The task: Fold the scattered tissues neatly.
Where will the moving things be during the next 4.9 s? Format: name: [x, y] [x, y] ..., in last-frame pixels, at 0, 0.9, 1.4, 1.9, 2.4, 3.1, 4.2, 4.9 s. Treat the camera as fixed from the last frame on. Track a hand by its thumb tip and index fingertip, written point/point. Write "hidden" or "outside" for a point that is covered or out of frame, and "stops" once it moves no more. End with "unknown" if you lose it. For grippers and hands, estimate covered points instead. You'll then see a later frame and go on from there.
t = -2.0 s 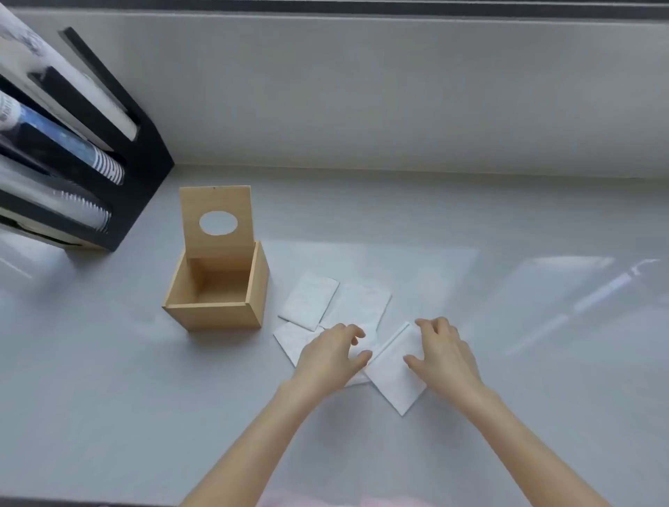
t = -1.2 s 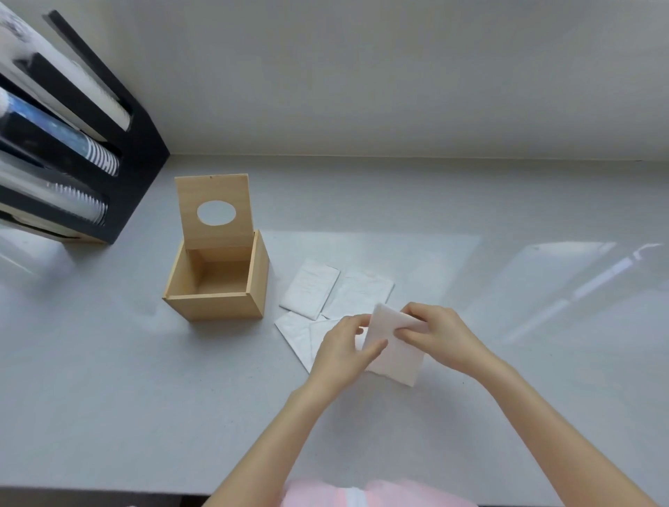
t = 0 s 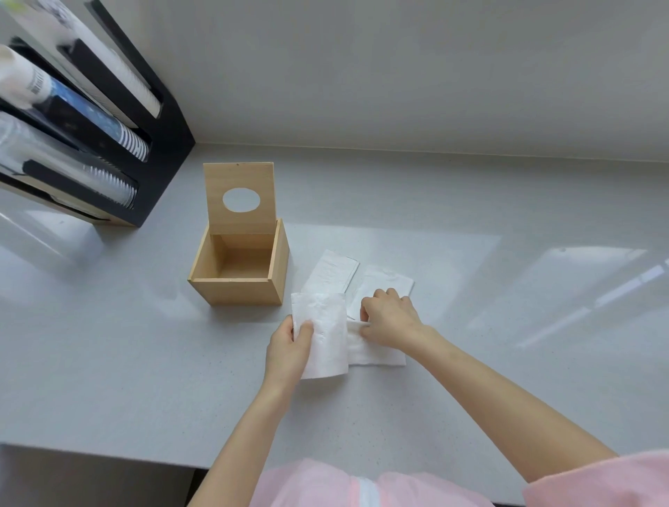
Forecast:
white folded tissue: [372, 346] [366, 330] [368, 331] [348, 328] [349, 325] [357, 345] hidden hidden
white folded tissue: [383, 284] [383, 284] [383, 284] [383, 284] [385, 286] [370, 274] [307, 340] [298, 345]
white folded tissue: [315, 312] [315, 312] [315, 312] [315, 312] [315, 312] [315, 312] [315, 312] [341, 337]
left hand: [307, 321]/[317, 326] [340, 326]/[359, 327] [331, 315]/[357, 321] [326, 325]/[341, 322] [321, 323]/[335, 320] [324, 324]/[342, 322] [292, 330]/[303, 323] [284, 337]/[297, 329]
right hand: [371, 317]/[365, 312] [359, 328]/[355, 317] [364, 327]/[362, 319] [387, 295]/[396, 295] [390, 298]/[412, 294] [373, 291]/[368, 282] [364, 327]/[359, 329] [362, 327]/[364, 325]

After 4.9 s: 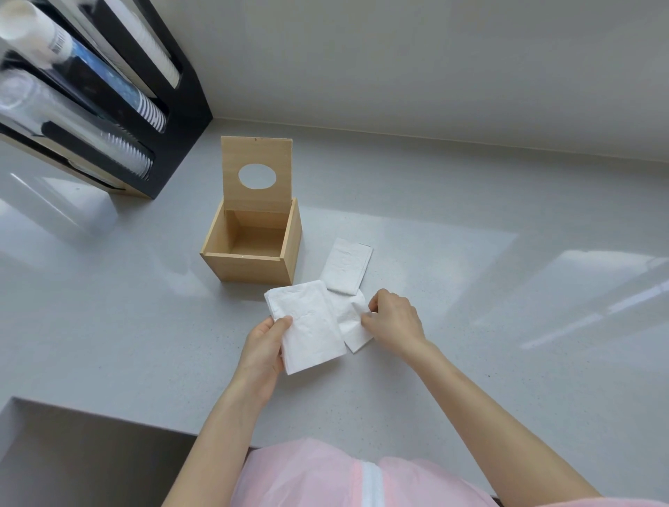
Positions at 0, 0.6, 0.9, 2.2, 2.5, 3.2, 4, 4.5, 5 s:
white folded tissue: [307, 325] [316, 327] [327, 333] hidden hidden hidden hidden hidden hidden
white folded tissue: [352, 320] [387, 310] [346, 276] [316, 324] [313, 324] [319, 328] hidden hidden hidden
white folded tissue: [346, 266] [346, 266] [346, 266] [346, 266] [344, 263] [365, 294] [334, 334] [332, 332] [306, 326]
left hand: [292, 317]/[305, 311] [298, 316]/[314, 312] [307, 314]/[327, 311] [304, 315]/[315, 309] [301, 315]/[312, 310] [305, 317]/[319, 313] [312, 312]/[330, 311] [317, 318]/[326, 309] [306, 308]/[308, 288]
right hand: [371, 313]/[372, 312] [398, 289]/[394, 284] [370, 285]/[377, 276] [355, 276]/[377, 274] [359, 280]/[374, 273] [385, 291]/[387, 266] [353, 343]/[347, 315] [345, 338]/[349, 309] [335, 331]/[338, 322]

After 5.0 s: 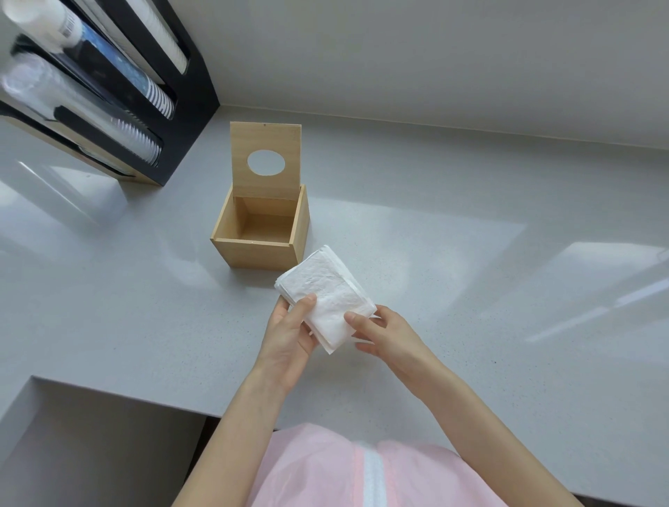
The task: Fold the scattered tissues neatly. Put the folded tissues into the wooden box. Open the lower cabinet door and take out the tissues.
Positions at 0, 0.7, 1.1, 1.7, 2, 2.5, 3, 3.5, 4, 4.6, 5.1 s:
white folded tissue: [326, 298] [272, 261] [259, 228] [258, 218] [263, 227] [263, 234] [268, 228] [267, 229] stops
left hand: [315, 293]/[318, 274] [245, 249]/[251, 245] [227, 215]/[229, 215] [230, 202]/[230, 204] [232, 215]/[237, 214] [228, 222]/[240, 219] [264, 229]/[235, 249] [256, 226]/[238, 248] [214, 236]/[220, 207] [185, 274]/[184, 232] [156, 345]/[145, 294]
right hand: [344, 315]/[346, 308] [303, 261]/[307, 240] [287, 217]/[299, 199] [294, 209]/[281, 197] [293, 218]/[277, 210] [287, 226]/[281, 221] [283, 236]/[298, 251] [283, 253]/[283, 255] [259, 245]/[265, 210] [229, 286]/[251, 241] [210, 355]/[237, 298]

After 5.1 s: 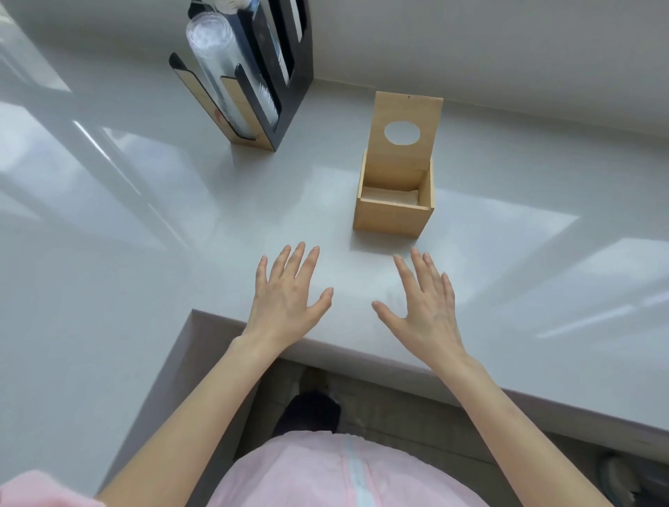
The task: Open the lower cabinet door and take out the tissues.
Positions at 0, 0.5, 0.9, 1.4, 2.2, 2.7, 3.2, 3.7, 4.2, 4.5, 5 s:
white cabinet door: hidden [336, 366] [336, 366] [336, 366] [336, 366] [307, 364] [293, 385] [264, 408] [233, 421] [218, 421] [215, 418]
left hand: [328, 283]/[313, 239] [342, 378]/[320, 327] [331, 411]/[311, 354] [297, 437]/[288, 379] [341, 376]/[335, 338] [344, 379]/[340, 346] [323, 429]/[320, 400] [273, 487]/[266, 452] outside/[215, 471] outside/[187, 471] outside/[181, 473]
right hand: [375, 295]/[396, 249] [398, 385]/[411, 329] [385, 427]/[399, 367] [350, 458]/[368, 400] [394, 396]/[393, 357] [408, 404]/[405, 363] [383, 461]/[370, 441] outside outside outside outside

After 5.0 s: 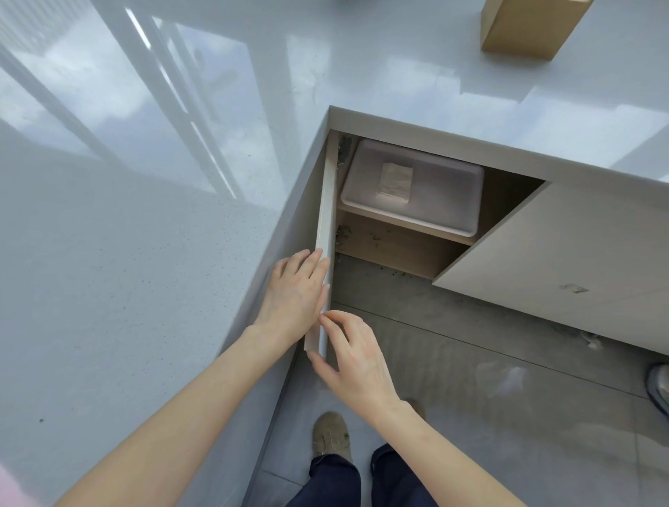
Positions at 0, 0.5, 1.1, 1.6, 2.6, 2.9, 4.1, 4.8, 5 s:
stack of white tissues: [394, 182] [394, 182] [394, 182] [394, 182] [394, 182] [392, 185] [406, 198] [449, 127] [447, 92]
white cabinet door: [325, 245] [292, 244] stops
left hand: [325, 280]/[325, 250] [351, 273]/[347, 234] [378, 240]/[366, 204] [388, 220]/[375, 191] [384, 183]/[370, 187] [386, 187]/[371, 189] [395, 202]/[395, 207] [423, 137]/[421, 143] [412, 105]/[413, 115]
right hand: [315, 354]/[323, 321] [365, 317]/[378, 269] [403, 265]/[413, 225] [411, 231]/[423, 203] [403, 187]/[411, 192] [395, 189]/[401, 192] [410, 217]/[405, 209] [448, 164]/[444, 151] [452, 143]/[450, 140]

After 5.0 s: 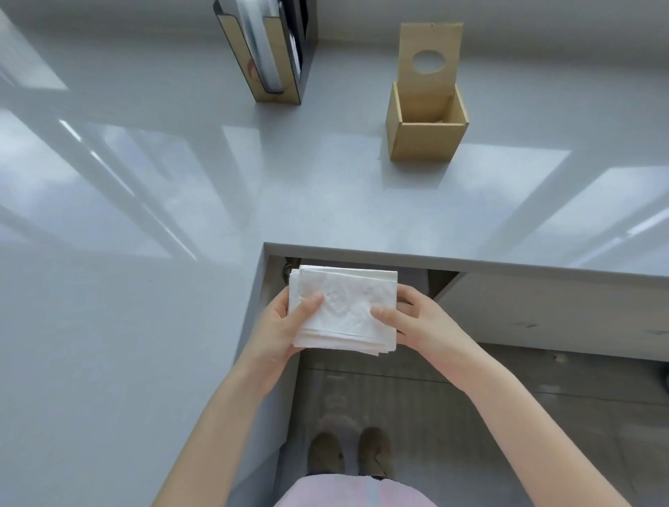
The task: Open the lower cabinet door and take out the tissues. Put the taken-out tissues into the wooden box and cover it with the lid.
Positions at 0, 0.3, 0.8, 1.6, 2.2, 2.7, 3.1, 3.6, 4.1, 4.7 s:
stack of white tissues: [344, 309] [342, 301] [393, 223] [460, 94] [443, 78] [436, 94] [429, 106] [428, 112] [424, 120] [424, 120]
left hand: [324, 294]/[331, 282] [326, 287]/[327, 276] [358, 216]/[361, 216] [423, 99]/[418, 99] [414, 80]/[411, 66] [404, 99]/[411, 99] [399, 111]/[410, 111] [400, 114]/[404, 124] [399, 116]/[398, 130] [414, 77]/[414, 81]
right hand: [368, 308]/[369, 287] [378, 296]/[377, 288] [418, 226]/[418, 225] [472, 106]/[469, 105] [458, 87]/[461, 79] [464, 88]/[457, 82] [450, 108]/[445, 102] [456, 107]/[452, 102] [448, 118]/[434, 129] [453, 80]/[435, 81]

